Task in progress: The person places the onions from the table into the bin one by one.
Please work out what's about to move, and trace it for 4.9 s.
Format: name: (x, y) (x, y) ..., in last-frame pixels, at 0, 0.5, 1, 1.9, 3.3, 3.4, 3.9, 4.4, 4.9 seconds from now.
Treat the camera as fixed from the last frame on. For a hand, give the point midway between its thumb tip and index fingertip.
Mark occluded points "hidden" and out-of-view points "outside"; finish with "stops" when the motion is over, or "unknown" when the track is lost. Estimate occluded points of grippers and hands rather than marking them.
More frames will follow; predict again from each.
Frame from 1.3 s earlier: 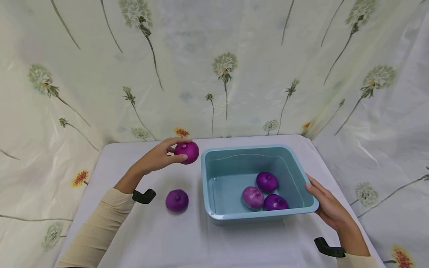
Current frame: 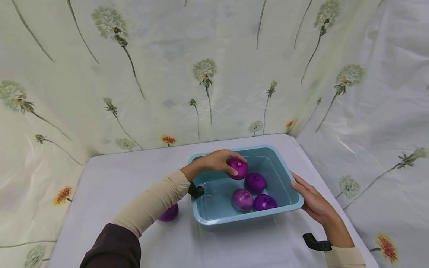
magenta onion: (237, 168) (240, 177) (239, 182) (238, 187) (234, 183) stops
left hand: (249, 167) (251, 176) (249, 181) (248, 185) (219, 146) (208, 146) (176, 179) (178, 202) (179, 203)

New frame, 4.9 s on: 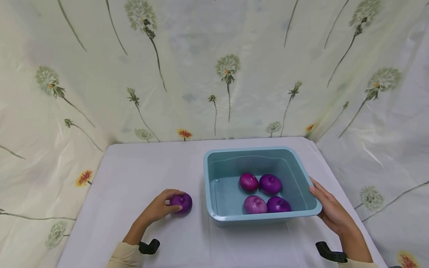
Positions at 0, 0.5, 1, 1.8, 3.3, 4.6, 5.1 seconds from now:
dark purple onion: (181, 203) (179, 191) (191, 165) (234, 167) (244, 192) (235, 208) (230, 207)
left hand: (193, 198) (190, 186) (201, 162) (244, 165) (258, 192) (248, 209) (251, 205)

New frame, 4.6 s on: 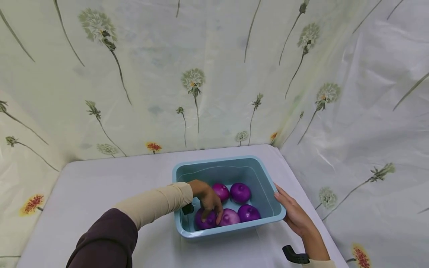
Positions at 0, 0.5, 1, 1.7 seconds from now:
left hand: (219, 218) (222, 214) (232, 200) (199, 170)

